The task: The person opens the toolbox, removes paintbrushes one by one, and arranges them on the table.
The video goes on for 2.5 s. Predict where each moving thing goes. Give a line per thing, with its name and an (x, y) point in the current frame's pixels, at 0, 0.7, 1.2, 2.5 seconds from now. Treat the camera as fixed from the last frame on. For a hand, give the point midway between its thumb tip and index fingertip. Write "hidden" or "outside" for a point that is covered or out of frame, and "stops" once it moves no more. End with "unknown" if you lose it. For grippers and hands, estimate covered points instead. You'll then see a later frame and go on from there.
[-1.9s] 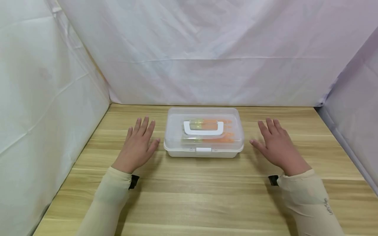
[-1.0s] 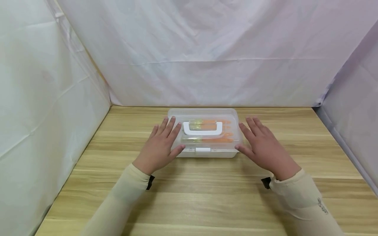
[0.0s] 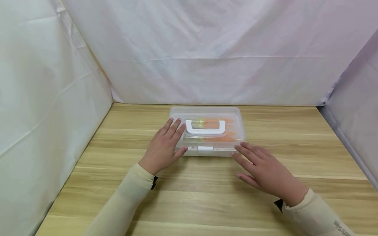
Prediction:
right hand: (236, 166) (220, 170) (217, 165) (213, 160)

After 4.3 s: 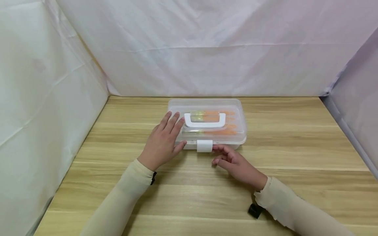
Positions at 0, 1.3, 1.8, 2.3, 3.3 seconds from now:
right hand: (215, 155) (215, 158) (213, 159) (214, 161) (231, 131)

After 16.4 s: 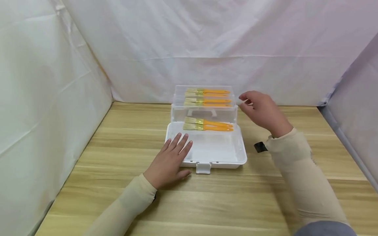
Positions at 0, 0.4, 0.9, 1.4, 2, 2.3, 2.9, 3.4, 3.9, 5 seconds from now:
right hand: (240, 103) (219, 120) (209, 128) (208, 133) (207, 133) (208, 133) (208, 134) (209, 133) (209, 131) (211, 122)

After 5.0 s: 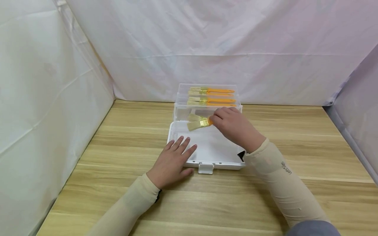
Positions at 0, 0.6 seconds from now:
orange-handled paintbrush: (211, 121) (229, 109)
right hand: (215, 122) (236, 110)

